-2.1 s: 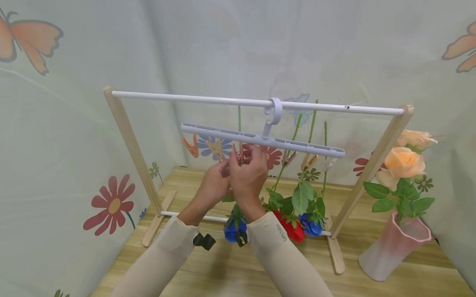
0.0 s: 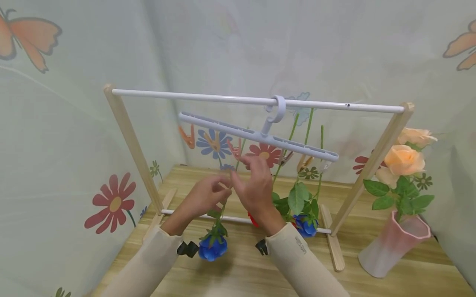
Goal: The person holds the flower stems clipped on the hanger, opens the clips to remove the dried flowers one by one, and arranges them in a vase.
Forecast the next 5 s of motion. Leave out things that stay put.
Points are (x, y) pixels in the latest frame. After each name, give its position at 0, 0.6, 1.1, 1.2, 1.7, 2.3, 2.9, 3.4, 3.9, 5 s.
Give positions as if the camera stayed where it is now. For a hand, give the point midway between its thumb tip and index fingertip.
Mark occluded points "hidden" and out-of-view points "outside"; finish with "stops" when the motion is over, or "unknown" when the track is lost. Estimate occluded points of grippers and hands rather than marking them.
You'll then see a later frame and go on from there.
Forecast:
blue rose: (213, 243) (196, 244) (190, 242) (190, 241) (192, 241) (242, 181) (269, 155) (347, 133) (450, 130) (411, 185)
red rose: (254, 219) (254, 219) (254, 219) (254, 219) (254, 219) (254, 219) (254, 219) (254, 219) (254, 219) (266, 215)
left hand: (228, 189) (225, 201) (226, 203) (226, 203) (231, 199) (229, 186) (245, 193) (259, 178) (271, 174) (271, 176)
right hand: (232, 165) (228, 192) (226, 196) (227, 195) (243, 192) (282, 180) (337, 178) (399, 176) (428, 183) (435, 216)

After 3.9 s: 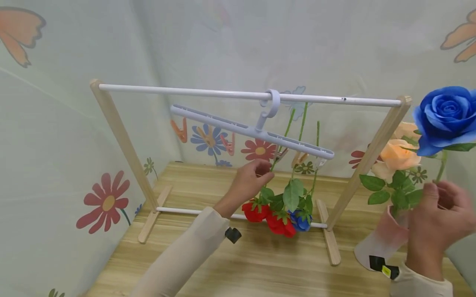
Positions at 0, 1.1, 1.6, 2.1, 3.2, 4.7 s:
blue rose: (446, 124) (406, 180) stops
red rose: (256, 209) (260, 215) (262, 215) (262, 219) (258, 221) (240, 230)
left hand: (267, 170) (267, 172) (268, 173) (269, 174) (271, 175) (260, 184)
right hand: (424, 177) (429, 209) (383, 188) (318, 173) (277, 151) (277, 150)

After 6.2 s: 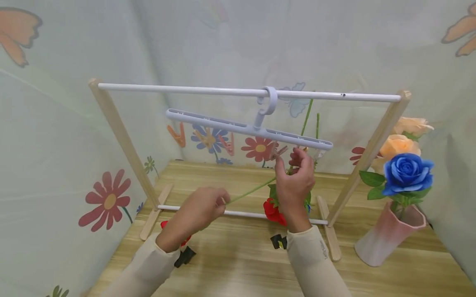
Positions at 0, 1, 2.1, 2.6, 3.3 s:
red rose: (170, 230) (179, 209) (249, 153) (358, 118) hidden
left hand: (222, 204) (240, 204) (263, 204) (275, 176) unknown
right hand: (279, 154) (247, 203) (302, 190) (368, 184) unknown

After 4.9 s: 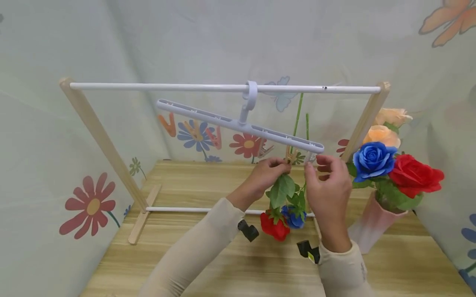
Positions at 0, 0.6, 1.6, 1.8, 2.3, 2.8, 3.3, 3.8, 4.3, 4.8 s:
red rose: (275, 224) (270, 228) (253, 231) (250, 230) (231, 233) (208, 239) (163, 221) (162, 213) (167, 206) (191, 164)
left hand: (285, 168) (283, 166) (274, 168) (272, 170) (263, 176) (249, 189) (232, 201) (234, 207) (240, 207) (255, 202)
right hand: (308, 160) (286, 151) (288, 152) (289, 153) (293, 154) (290, 160) (244, 191) (240, 204) (243, 206) (263, 195)

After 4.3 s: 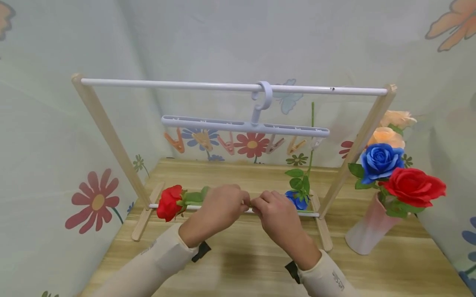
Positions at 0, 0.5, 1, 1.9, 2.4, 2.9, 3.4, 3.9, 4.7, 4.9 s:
red rose: (173, 202) (199, 162) (288, 107) (449, 183) (454, 169) (459, 170) stops
blue rose: (297, 199) (297, 199) (297, 199) (297, 199) (297, 199) (297, 199) (294, 202) (296, 204) (299, 211) (299, 212)
white clip: (315, 143) (315, 143) (315, 143) (315, 143) (315, 143) (315, 143) (315, 143) (315, 143) (321, 149) (324, 150)
left hand: (244, 205) (261, 200) (265, 200) (278, 180) (289, 172) (301, 164) (309, 160) (311, 162) stops
right hand: (248, 205) (267, 193) (315, 178) (442, 173) (423, 181) (441, 183) (417, 181) (378, 173) (324, 150) (321, 146)

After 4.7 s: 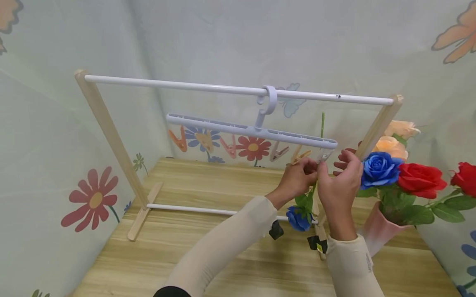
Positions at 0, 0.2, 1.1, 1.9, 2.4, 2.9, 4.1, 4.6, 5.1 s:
blue rose: (300, 217) (299, 218) (297, 222) (284, 228) (259, 231) (232, 203) (224, 182) (224, 174) (230, 166)
white clip: (325, 156) (328, 157) (326, 156) (328, 155) (329, 157) (334, 153) stops
left hand: (313, 171) (313, 171) (313, 173) (308, 182) (293, 191) (280, 195) (274, 193) (272, 192) (277, 193)
right hand: (326, 156) (323, 152) (321, 150) (322, 151) (322, 151) (325, 151) (297, 175) (279, 194) (279, 197)

